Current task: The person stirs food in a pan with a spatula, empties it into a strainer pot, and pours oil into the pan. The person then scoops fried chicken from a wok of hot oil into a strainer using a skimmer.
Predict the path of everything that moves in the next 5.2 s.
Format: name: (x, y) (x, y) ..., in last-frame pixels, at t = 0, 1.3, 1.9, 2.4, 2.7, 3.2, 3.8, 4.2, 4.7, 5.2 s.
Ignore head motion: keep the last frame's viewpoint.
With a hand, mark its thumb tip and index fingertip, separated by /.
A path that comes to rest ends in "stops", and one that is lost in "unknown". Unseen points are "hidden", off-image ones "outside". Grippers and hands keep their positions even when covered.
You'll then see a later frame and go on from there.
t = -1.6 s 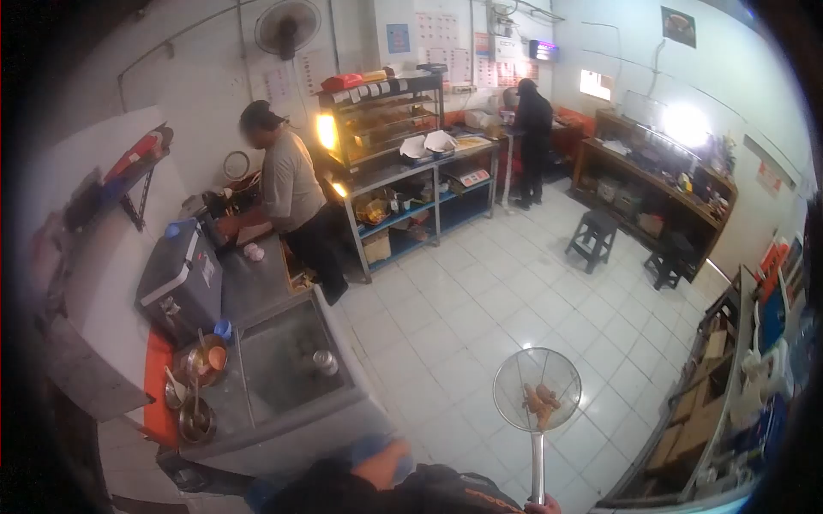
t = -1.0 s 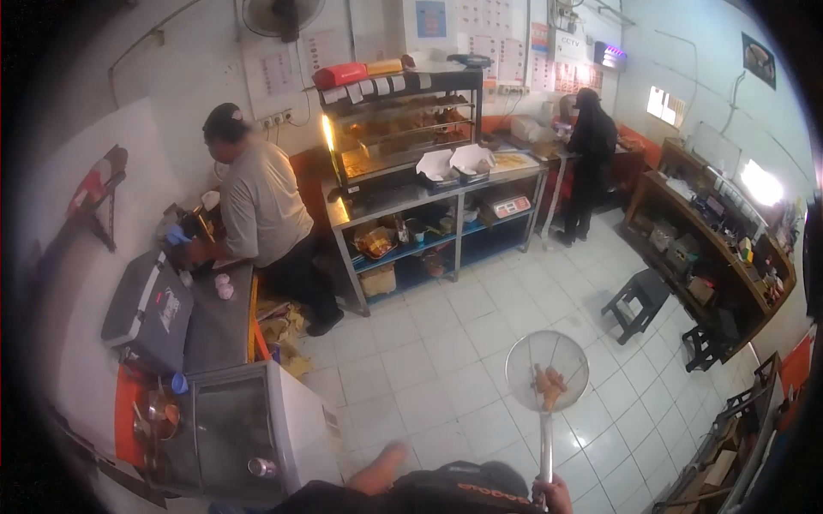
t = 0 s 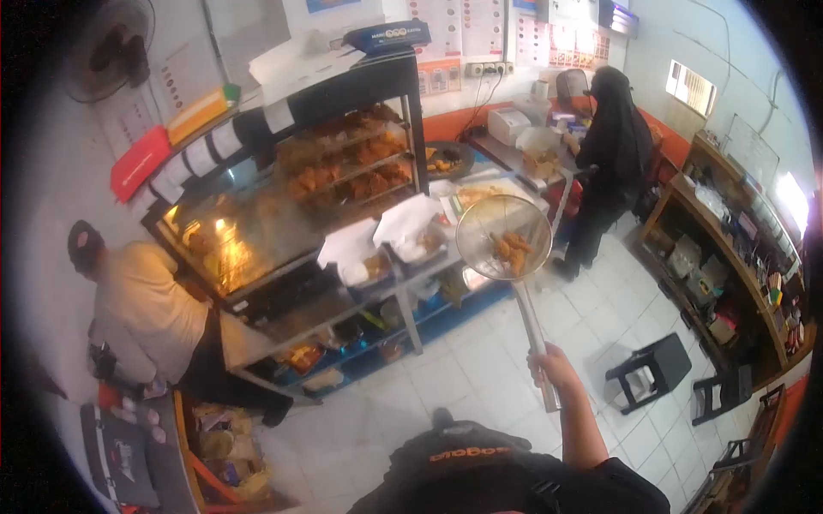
large long-handled mesh strainer: (505, 244) (448, 119) (464, 110) (480, 149) (495, 176) (510, 202) (484, 335) outside hidden hidden
bunch of small fried food pieces: (511, 251) (436, 157) (436, 157) (436, 157) (436, 157) (436, 157) (436, 157) (436, 157) hidden hidden
sliding glass door of food warmer: (244, 225) (244, 225) (244, 225) (254, 220) (279, 197) (335, 173) (347, 168) (347, 168) hidden hidden
left hand: (381, 482)/(379, 480) (439, 345)/(440, 346) (409, 327)/(409, 330) (314, 194)/(295, 212) (335, 182)/(313, 204) (400, 208)/(387, 202) (681, 482)/(691, 457) unknown
right hand: (534, 359)/(534, 356) (506, 169)/(502, 162) (512, 164)/(508, 162) (537, 220)/(533, 221) (542, 253)/(539, 251) (571, 303)/(567, 296) (606, 391)/(593, 387) outside outside unknown

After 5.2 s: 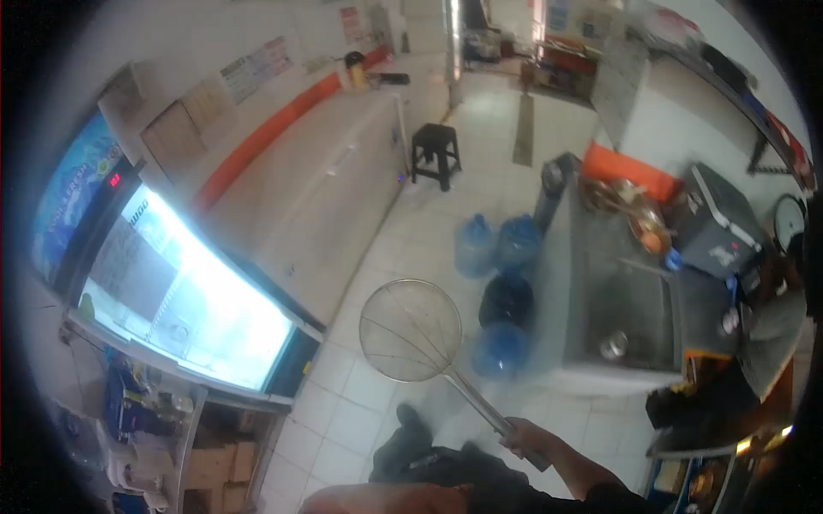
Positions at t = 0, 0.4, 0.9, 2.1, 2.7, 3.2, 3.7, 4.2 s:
large long-handled mesh strainer: (414, 334) (407, 229) (452, 148) (537, 86) (564, 77) (588, 76) (610, 69) (643, 79)
left hand: outside (283, 193)/(292, 180) (401, 107)/(403, 107) (501, 47)/(502, 47) (532, 47)/(533, 48) (533, 80)/(532, 82) (551, 81)/(550, 82) (597, 79)/(598, 80)
right hand: (501, 442)/(499, 433) (441, 303)/(443, 304) (457, 175)/(460, 179) (522, 88)/(524, 91) (548, 73)/(549, 76) (575, 71)/(576, 74) (594, 64)/(595, 66) (624, 71)/(624, 72)

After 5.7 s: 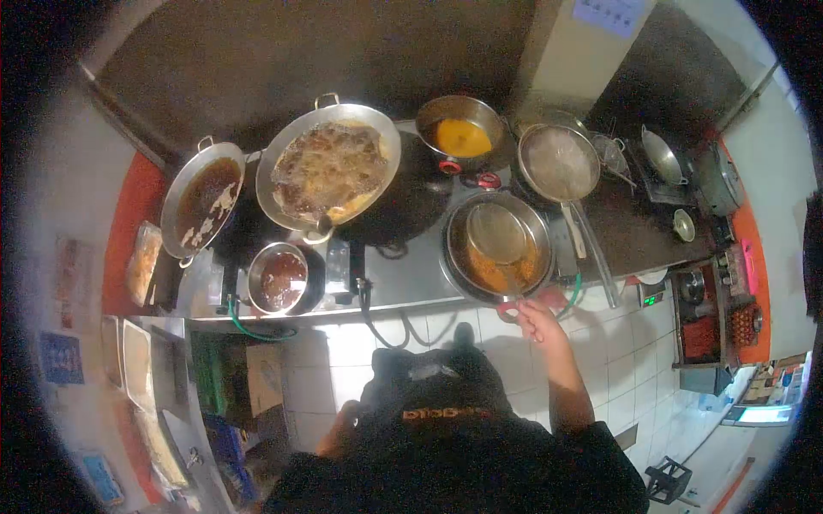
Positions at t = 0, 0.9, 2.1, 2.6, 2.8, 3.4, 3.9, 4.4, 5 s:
small mesh skimmer with wire handle: (496, 235) (357, 153) (328, 170) (350, 153) (357, 146) (346, 134) (352, 139) (325, 163) (345, 149)
left hand: (361, 404)/(362, 403) (372, 437)/(370, 436) (378, 437)/(380, 436) (352, 417)/(354, 416) (349, 412)/(352, 412) (366, 416)/(364, 414) stops
right hand: (522, 307)/(518, 309) (373, 189)/(370, 192) (351, 193)/(352, 192) (383, 182)/(382, 183) (398, 182)/(393, 179) (401, 181)/(393, 175) (377, 166)/(378, 171) (356, 180)/(357, 181) (383, 172)/(382, 169)

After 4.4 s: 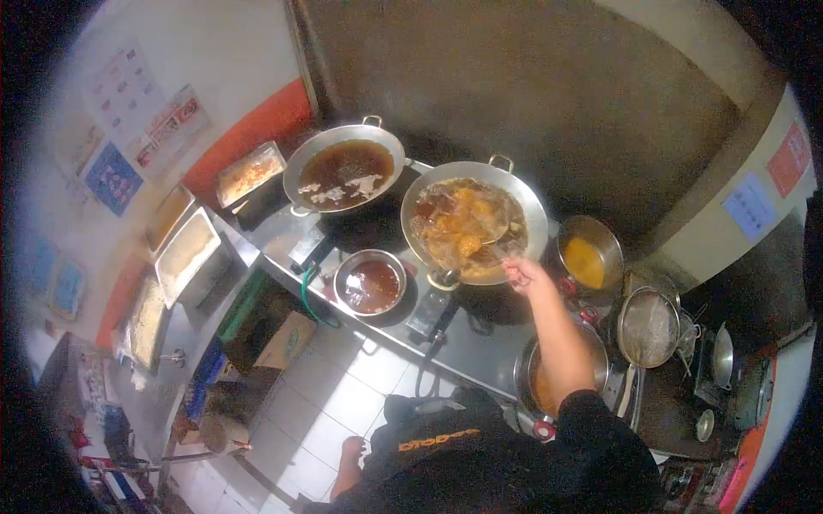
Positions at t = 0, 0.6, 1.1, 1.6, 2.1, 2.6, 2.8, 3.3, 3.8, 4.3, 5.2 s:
small mesh skimmer with wire handle: (478, 221) (504, 222) (512, 220) (520, 215) (522, 198) (491, 231) (466, 232) (481, 215) (480, 223) (509, 235) (520, 212)
right hand: (506, 260)/(507, 262) (535, 272)/(535, 267) (549, 285)/(544, 274) (548, 283)/(543, 278) (545, 257)/(542, 258) (513, 273)/(514, 276) (502, 267)/(503, 270) (490, 255)/(492, 258) (510, 265)/(510, 266) (544, 284)/(542, 280) (561, 283)/(552, 269)

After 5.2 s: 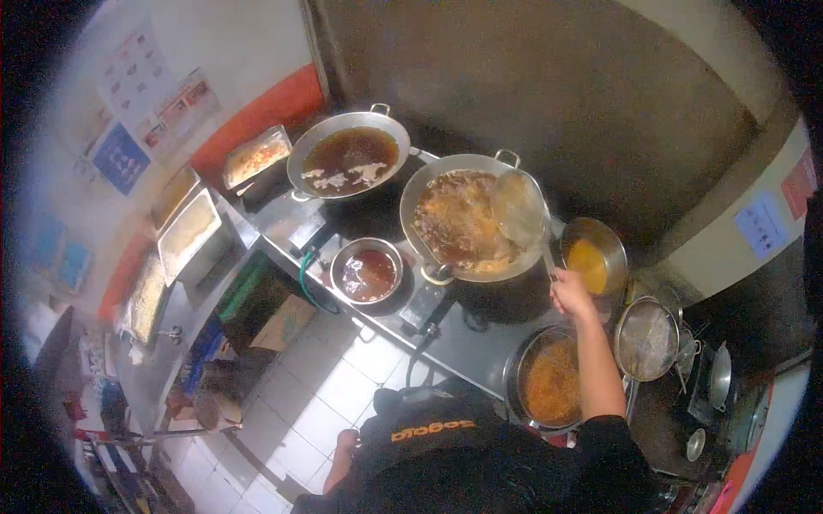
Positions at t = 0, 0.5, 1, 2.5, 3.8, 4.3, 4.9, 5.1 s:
large long-handled mesh strainer: (647, 343) (647, 343) (647, 343) (647, 343) (647, 350) (624, 274) (593, 260) (593, 260)
small mesh skimmer with wire handle: (519, 209) (514, 209) (518, 211) (558, 257) (560, 371) stops
slotted spatula: hidden hidden hidden hidden hidden (671, 390) (653, 365) (649, 361)
left hand: (359, 435)/(359, 436) (357, 430)/(359, 431) (360, 442)/(359, 439) (338, 433)/(338, 430) (397, 462)/(400, 458) (425, 476)/(427, 474) (423, 473)/(423, 473) (443, 466)/(443, 464)
right hand: (556, 287)/(548, 272) (537, 264)/(534, 261) (547, 284)/(542, 275) (541, 353)/(539, 348) (616, 454)/(619, 447) (631, 392)/(629, 388) (628, 373)/(626, 375) (625, 382)/(625, 390)

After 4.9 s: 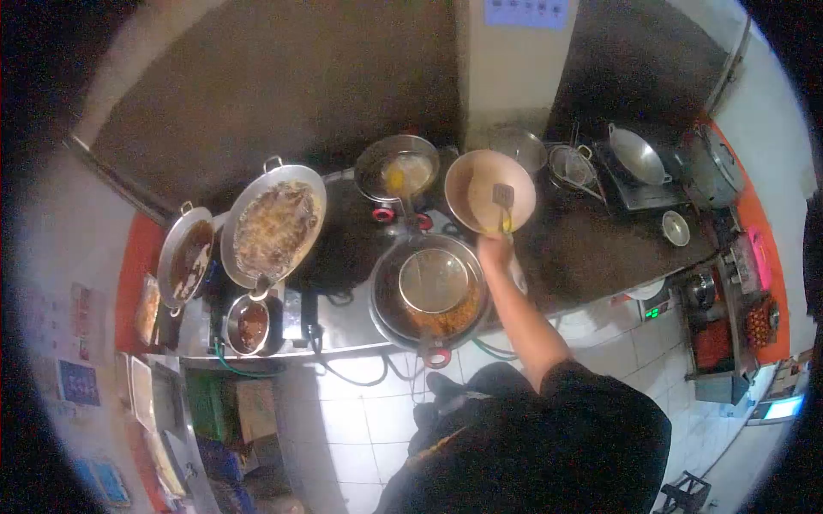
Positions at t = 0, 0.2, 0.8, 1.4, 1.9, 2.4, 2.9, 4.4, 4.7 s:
slotted spatula: (504, 206) (504, 205) (506, 203) (515, 195) (498, 196) (517, 189) (509, 195) (512, 211) (512, 197)
left hand: (402, 446)/(404, 446) (405, 430)/(407, 428) (519, 306)/(509, 308) (524, 271)/(515, 277) (514, 274)/(501, 277) stops
right hand: (478, 234)/(481, 237) (492, 243)/(506, 248) (551, 196)/(541, 196) (534, 157)/(534, 156) (526, 162)/(519, 167) (543, 156)/(532, 163) (548, 164)/(537, 168) (545, 202)/(542, 205) (540, 194)/(536, 198)

